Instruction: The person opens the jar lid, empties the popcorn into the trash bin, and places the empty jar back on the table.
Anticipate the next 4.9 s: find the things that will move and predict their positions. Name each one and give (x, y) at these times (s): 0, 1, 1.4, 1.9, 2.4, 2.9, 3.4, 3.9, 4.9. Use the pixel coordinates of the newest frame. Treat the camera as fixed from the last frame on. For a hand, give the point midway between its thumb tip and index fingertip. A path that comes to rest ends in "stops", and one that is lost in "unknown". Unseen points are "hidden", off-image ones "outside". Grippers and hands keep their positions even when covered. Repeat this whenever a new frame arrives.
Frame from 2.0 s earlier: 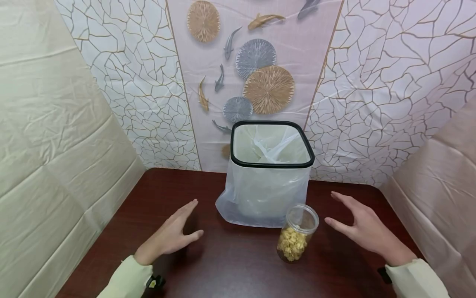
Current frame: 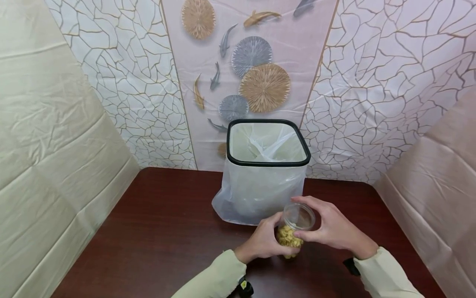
clear plastic jar: (293, 233) (285, 231) (272, 230) (245, 230) (226, 229) (224, 231) (229, 237) (228, 233) (232, 230)
clear round jar lid: (299, 217) (296, 217) (285, 221) (262, 223) (248, 224) (247, 226) (250, 231) (247, 226) (253, 224)
yellow popcorn: (289, 239) (279, 236) (265, 235) (239, 233) (222, 232) (220, 234) (223, 239) (223, 237) (227, 232)
left hand: (300, 231) (294, 228) (281, 229) (256, 228) (238, 225) (235, 227) (239, 237) (237, 234) (240, 227)
right hand: (297, 215) (293, 216) (284, 220) (266, 220) (251, 220) (248, 224) (250, 231) (251, 226) (256, 223)

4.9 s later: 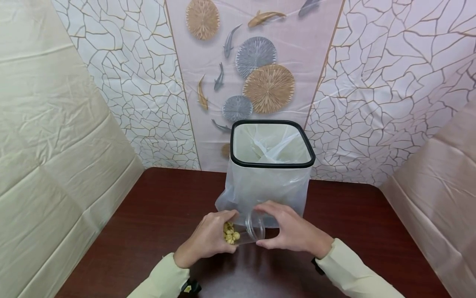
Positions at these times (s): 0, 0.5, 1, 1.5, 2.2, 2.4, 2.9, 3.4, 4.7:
clear round jar lid: (256, 226) (255, 223) (256, 223) (259, 225) (260, 224) (260, 224) (262, 224) (260, 224) (271, 221)
right hand: (259, 224) (262, 215) (260, 222) (264, 221) (264, 222) (265, 223) (264, 221) (265, 223) (272, 219)

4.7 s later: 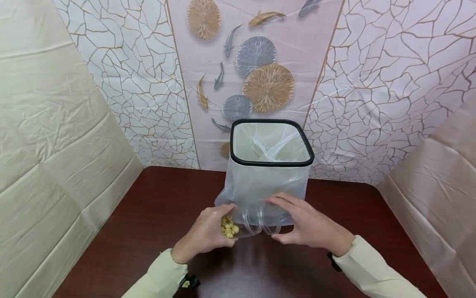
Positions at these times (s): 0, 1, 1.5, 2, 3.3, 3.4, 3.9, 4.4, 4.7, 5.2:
clear plastic jar: (234, 224) (218, 223) (215, 224) (198, 211) (200, 133) (203, 132) (215, 124) (222, 121) (226, 120) (230, 116)
clear round jar lid: (271, 219) (303, 250) (303, 257) stops
yellow popcorn: (229, 227) (211, 227) (209, 228) (193, 216) (199, 138) (203, 137) (231, 135) (244, 142) (248, 145) hidden
left hand: (241, 223) (225, 224) (223, 225) (207, 211) (213, 133) (215, 133) (227, 126) (237, 118) (245, 116) (255, 116)
right hand: (272, 217) (303, 247) (301, 255) (316, 204) (299, 149) stops

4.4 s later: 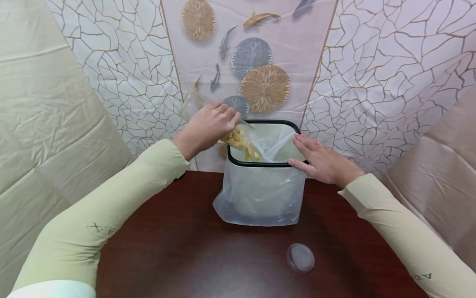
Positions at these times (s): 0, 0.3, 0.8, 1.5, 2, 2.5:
clear plastic jar: (219, 123) (222, 121) (226, 116) (216, 124) (197, 159) (194, 181)
left hand: (233, 119) (241, 117) (251, 117) (222, 128) (208, 154) (206, 177)

